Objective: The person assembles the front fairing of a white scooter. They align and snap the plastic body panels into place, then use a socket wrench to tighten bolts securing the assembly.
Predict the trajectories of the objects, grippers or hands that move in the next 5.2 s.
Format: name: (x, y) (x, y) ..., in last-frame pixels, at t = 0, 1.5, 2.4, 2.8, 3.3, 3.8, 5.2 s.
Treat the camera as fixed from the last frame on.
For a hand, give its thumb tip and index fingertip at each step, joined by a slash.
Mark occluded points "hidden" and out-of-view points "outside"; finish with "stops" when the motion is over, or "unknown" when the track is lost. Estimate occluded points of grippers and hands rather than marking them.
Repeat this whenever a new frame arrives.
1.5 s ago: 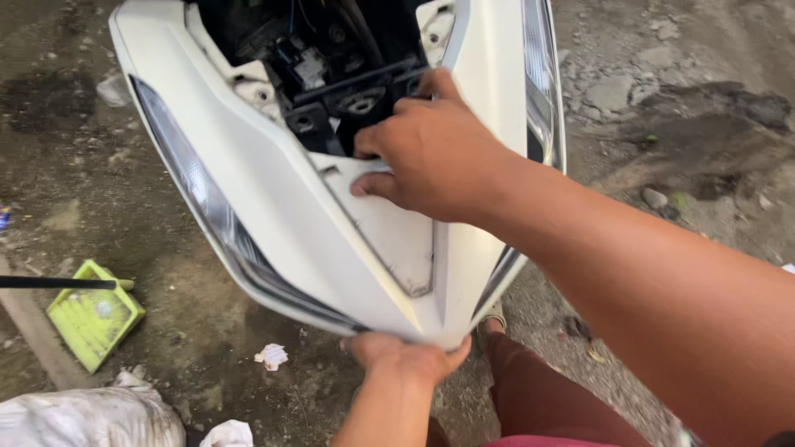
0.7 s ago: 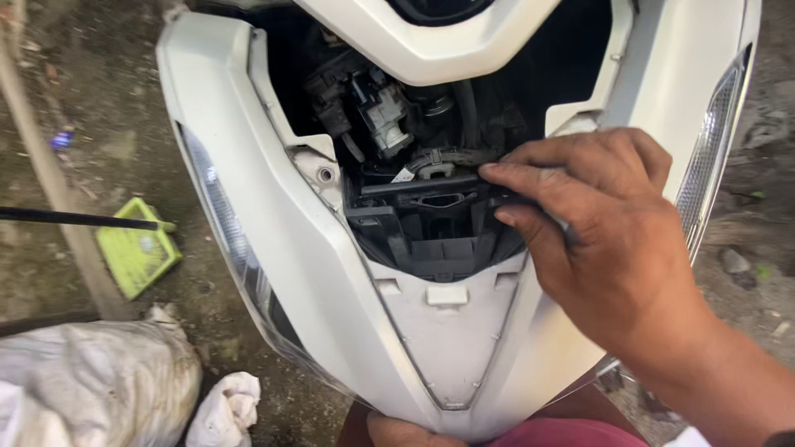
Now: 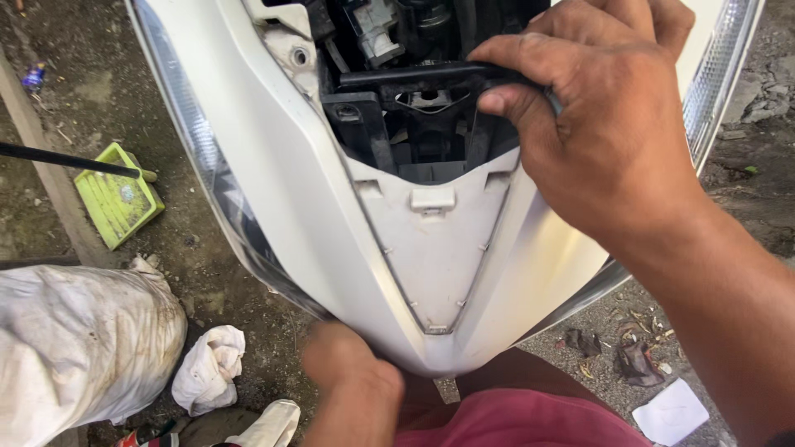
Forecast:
white scooter front fairing with headlights: (432, 214) (454, 226) (468, 219) (466, 218) (475, 218) (462, 197) (470, 216)
left hand: (319, 303)/(333, 274) (396, 142)/(377, 103) (407, 128)/(396, 98) (414, 128)/(394, 96) (417, 140)/(395, 104) (409, 150)/(386, 112) (411, 167)/(382, 131)
right hand: (513, 97)/(496, 73) (514, 133)/(527, 87) (533, 121)/(539, 77) (533, 116)/(537, 75) (530, 112)/(536, 65) (514, 129)/(520, 99) (494, 151)/(515, 104)

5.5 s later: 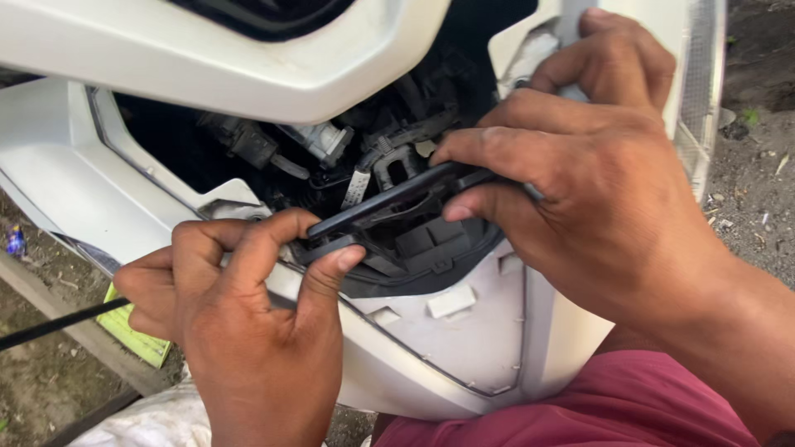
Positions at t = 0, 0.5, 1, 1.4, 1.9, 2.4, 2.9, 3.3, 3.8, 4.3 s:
white scooter front fairing with headlights: (452, 313) (450, 332) (437, 344) (440, 351) (459, 326) (449, 318) (443, 266) (449, 296) (470, 310) (474, 288)
left hand: (365, 259)/(321, 240) (352, 274)/(314, 224) (338, 264)/(312, 242) (344, 259)/(321, 239) (352, 264)/(333, 232) (347, 249)/(328, 216) (318, 235)/(291, 132) (268, 324)/(189, 279) outside/(205, 369) (233, 303)/(147, 286)
right hand: (449, 219)/(448, 157) (483, 222)/(468, 143) (498, 194)/(467, 149) (509, 191)/(450, 131) (482, 180)/(456, 137) (530, 149)/(468, 118) (497, 113)/(455, 88) (493, 139)/(461, 109) (531, 142)/(498, 122) (529, 119)/(495, 98)

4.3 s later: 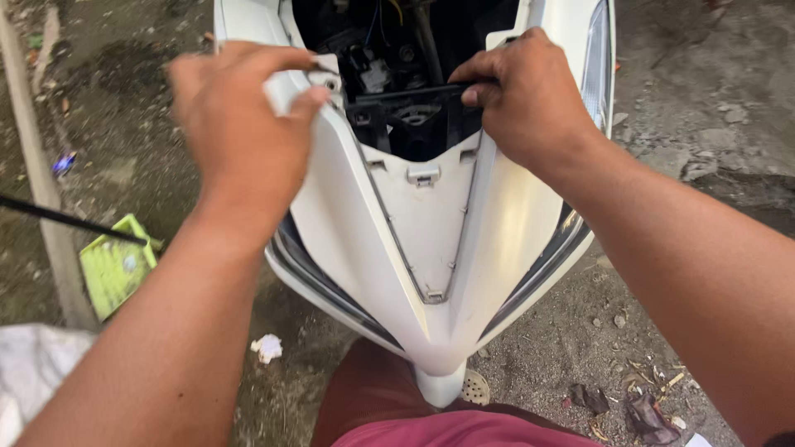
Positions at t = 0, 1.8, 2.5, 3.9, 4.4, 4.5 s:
white scooter front fairing with headlights: (424, 187) (413, 211) (376, 207) (431, 211) (492, 172) (493, 174)
left hand: (319, 104)/(301, 71) (381, 100)/(370, 88) (357, 133)/(362, 124) (416, 123)/(435, 105) (608, 59)/outside (589, 56)/outside
right hand: (464, 90)/(452, 78) (293, 253)/(381, 161) (259, 217)/(329, 139) (469, 183)/(509, 131) (532, 185)/(546, 138) (569, 162)/(586, 121)

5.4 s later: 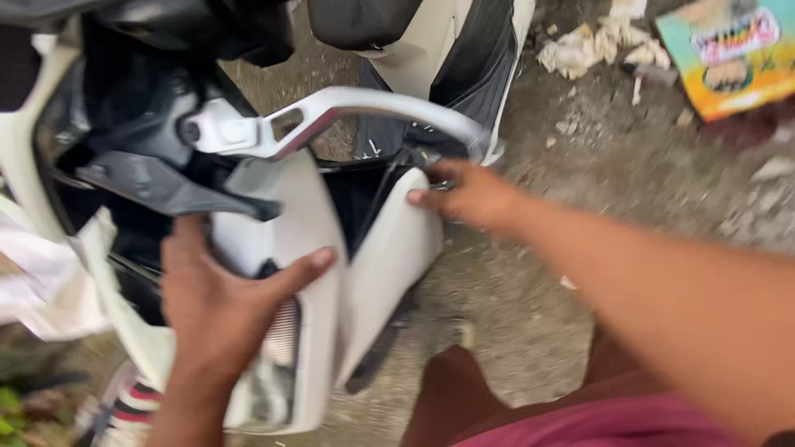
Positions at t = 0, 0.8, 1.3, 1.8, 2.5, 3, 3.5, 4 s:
white scooter front fairing with headlights: (211, 323) (249, 294) (229, 292) (282, 312) (137, 409) (120, 406) (65, 419) (125, 380)
left hand: (330, 256)/(230, 197) (278, 270)/(222, 246) (280, 277)/(234, 265) (283, 278)/(244, 275) (288, 269)/(201, 240) (293, 267)/(205, 225) (226, 270)/(163, 236) (217, 264)/(163, 241)
right hand: (406, 201)/(421, 165) (386, 223)/(415, 177) (394, 209)/(402, 197) (394, 204)/(408, 187) (372, 223)/(394, 189) (371, 224)/(395, 182) (341, 243)/(362, 199) (375, 316)/(321, 270)

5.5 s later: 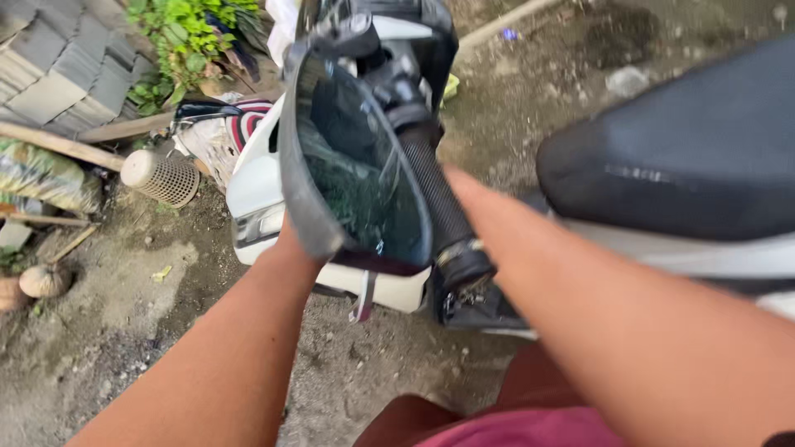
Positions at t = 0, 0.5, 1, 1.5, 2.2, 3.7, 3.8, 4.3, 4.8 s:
white scooter front fairing with headlights: (267, 199) hidden hidden hidden (280, 177) (242, 157) (234, 144) (283, 116) (293, 119)
left hand: (371, 201)/(355, 152) (368, 190)/(337, 156) (335, 183)/(287, 169) (334, 193)/(311, 180) (335, 192)/(303, 169) (247, 162)/(253, 135) (242, 155)/(250, 127) (244, 148)/(258, 118) (323, 27)/(357, 23)
right hand: (376, 168)/(361, 166) (403, 153)/(390, 130) (346, 125)/(328, 106) (329, 153)/(316, 129) (325, 199)/(316, 173) (314, 197)/(344, 176) (301, 192)/(332, 173) (293, 167)/(323, 172) (288, 153)/(309, 149)

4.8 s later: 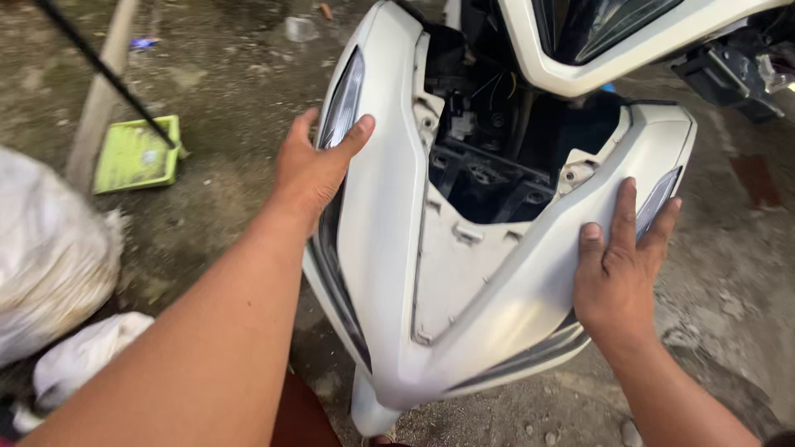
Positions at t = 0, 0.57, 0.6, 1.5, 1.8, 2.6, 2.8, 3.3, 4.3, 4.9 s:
white scooter front fairing with headlights: (465, 242) (418, 202) (418, 202) (436, 212) (439, 221) (442, 218) (443, 221) (445, 208) (443, 206) (439, 193)
left hand: (371, 127)/(311, 113) (392, 94)/(384, 86) (391, 96)/(384, 87) (393, 79)/(392, 76) (394, 85)/(390, 78) (388, 29)/(409, 46) (399, 40)/(409, 58) (402, 38)/(414, 59) (409, 33)/(419, 51) (399, 19)/(420, 50)
right hand: (587, 226)/(626, 182) (368, 116)/(392, 73) (370, 104)/(392, 62) (399, 47)/(403, 56) (410, 55)/(409, 55) (353, 98)/(428, 114) (352, 90)/(413, 124) (360, 85)/(416, 123) (365, 84)/(431, 117) (368, 78)/(423, 113)

